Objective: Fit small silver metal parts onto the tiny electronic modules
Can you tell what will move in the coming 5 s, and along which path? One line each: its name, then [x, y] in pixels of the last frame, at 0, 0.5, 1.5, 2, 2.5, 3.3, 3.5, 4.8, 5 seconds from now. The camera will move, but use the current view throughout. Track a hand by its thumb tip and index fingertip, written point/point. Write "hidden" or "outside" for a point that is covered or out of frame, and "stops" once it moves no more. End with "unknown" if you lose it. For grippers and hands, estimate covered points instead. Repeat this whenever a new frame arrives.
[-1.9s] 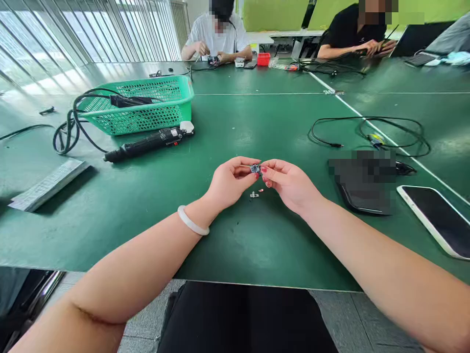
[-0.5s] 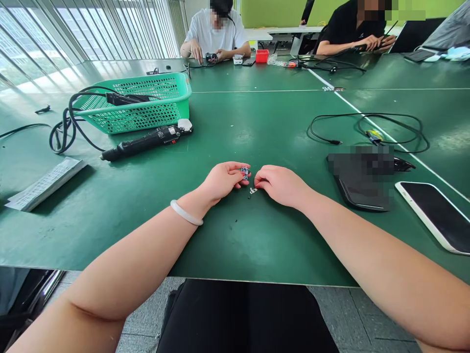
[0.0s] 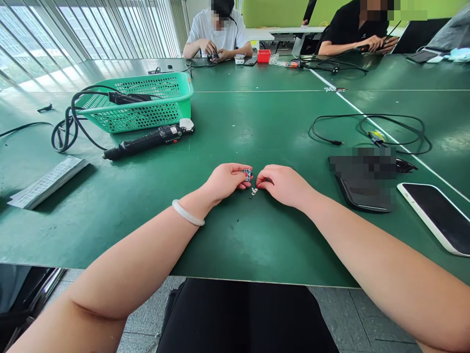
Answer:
left hand: [248, 178]/[253, 170] [248, 177]/[253, 169] [251, 181]/[261, 180] [248, 178]/[251, 170] [249, 186]/[252, 171] [254, 180]/[257, 172] [249, 173]/[250, 167] stops
right hand: [259, 183]/[259, 189] [258, 181]/[260, 187] [260, 172]/[252, 181] [256, 189]/[253, 193] [260, 184]/[258, 186] [262, 174]/[257, 176] [256, 192]/[255, 193] [261, 184]/[260, 191] [263, 181]/[262, 188]

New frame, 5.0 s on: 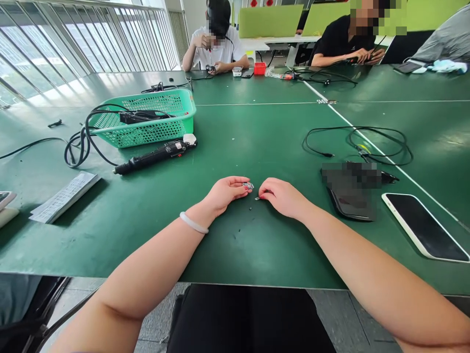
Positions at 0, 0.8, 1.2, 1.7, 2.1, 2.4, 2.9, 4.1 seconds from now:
left hand: [249, 187]/[249, 181] [254, 195]/[257, 184] [256, 194]/[258, 184] [253, 189]/[252, 179] [253, 188]/[252, 179] [254, 190]/[253, 179] [255, 191]/[254, 181] [254, 193]/[256, 182]
right hand: [262, 193]/[261, 199] [257, 186]/[255, 191] [258, 187]/[255, 191] [251, 205]/[253, 202] [254, 198]/[254, 204] [256, 187]/[256, 189] [253, 187]/[255, 191] [253, 187]/[253, 186]

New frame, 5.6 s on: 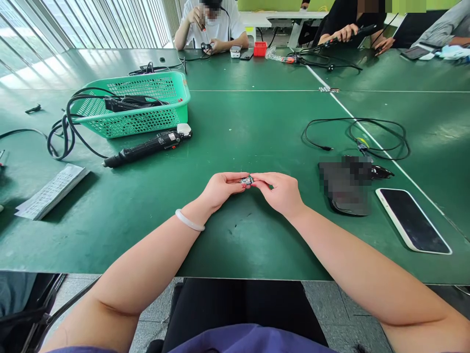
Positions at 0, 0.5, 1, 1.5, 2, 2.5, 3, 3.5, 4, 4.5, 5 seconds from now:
tiny blue electronic module: [247, 181] [245, 181] [245, 182] [244, 181] [247, 180] [208, 190] [172, 199] [137, 208] [189, 194] [242, 181] [243, 180]
left hand: [249, 188]/[251, 175] [249, 186]/[249, 174] [246, 185]/[249, 174] [248, 186]/[249, 174] [249, 176]/[251, 171] [225, 182]/[228, 175] [136, 208]/[141, 200] [135, 210]/[135, 205] [189, 196]/[190, 194] [242, 166]/[241, 166] [241, 166]/[239, 163]
right hand: [255, 180]/[249, 177] [251, 183]/[247, 181] [251, 183]/[247, 181] [251, 183]/[247, 181] [249, 184]/[247, 181] [245, 187]/[245, 180] [251, 184]/[246, 183] [252, 184]/[247, 184] [251, 186]/[245, 187] [260, 179]/[252, 176] [246, 182]/[240, 178]

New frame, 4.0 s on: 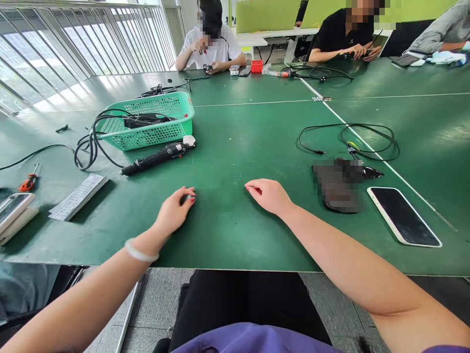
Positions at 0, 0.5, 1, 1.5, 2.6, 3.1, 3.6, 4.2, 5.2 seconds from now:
tiny blue electronic module: [195, 196] [241, 183] [242, 183] [239, 173] [246, 177] [246, 177] [247, 179] [245, 178] [233, 171]
left hand: [194, 198]/[195, 196] [240, 171]/[239, 171] [239, 170]/[238, 167] [239, 173]/[240, 168] [253, 185]/[253, 172] [252, 185]/[254, 172] [252, 188]/[254, 173] [251, 182]/[253, 174] [234, 171]/[234, 167]
right hand: [250, 188]/[244, 189] [258, 181]/[250, 180] [245, 185]/[239, 181] [251, 177]/[245, 175] [250, 177]/[253, 182] [251, 176]/[253, 182] [251, 177]/[254, 182] [249, 179]/[248, 183] [248, 186]/[246, 185]

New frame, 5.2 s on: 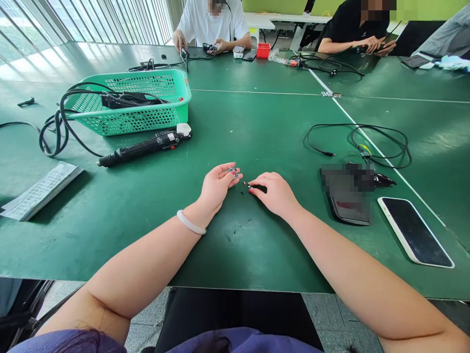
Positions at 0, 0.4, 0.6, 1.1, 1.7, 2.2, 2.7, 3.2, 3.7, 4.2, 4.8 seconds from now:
tiny blue electronic module: [235, 172] [238, 174] [241, 177] [248, 181] [249, 182] [236, 175] [246, 182] [250, 188] [237, 174] [239, 175] [241, 177]
small silver metal part: [246, 184] [255, 188] [255, 189] [255, 189] [255, 189] [255, 189] [253, 187] hidden hidden hidden hidden
left hand: [235, 171]/[236, 166] [238, 174]/[242, 167] [241, 177]/[246, 168] [249, 183]/[254, 174] [252, 184]/[253, 175] [240, 176]/[237, 170] [248, 186]/[252, 176] [254, 190]/[259, 178] [238, 175]/[241, 166] [237, 174]/[242, 168] [238, 175]/[243, 171]
right hand: [250, 189]/[247, 187] [259, 184]/[254, 190] [263, 179]/[254, 180] [260, 175]/[260, 176] [258, 180]/[256, 179] [263, 185]/[258, 184] [257, 182]/[254, 187] [257, 183]/[251, 186] [254, 182]/[250, 180] [247, 185]/[247, 187] [257, 188]/[254, 192]

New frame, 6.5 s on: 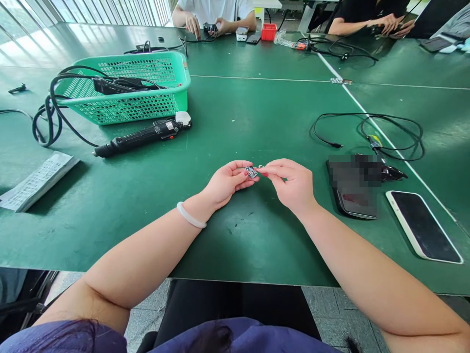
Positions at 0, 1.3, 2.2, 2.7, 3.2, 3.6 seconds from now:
tiny blue electronic module: [251, 173] [255, 179] stops
left hand: [249, 172]/[252, 166] [253, 176]/[262, 171] [257, 180]/[264, 180] [254, 176]/[261, 168] stops
right hand: [268, 169]/[256, 172] [264, 172]/[257, 177] [266, 173]/[252, 174] [256, 179]/[253, 175] stops

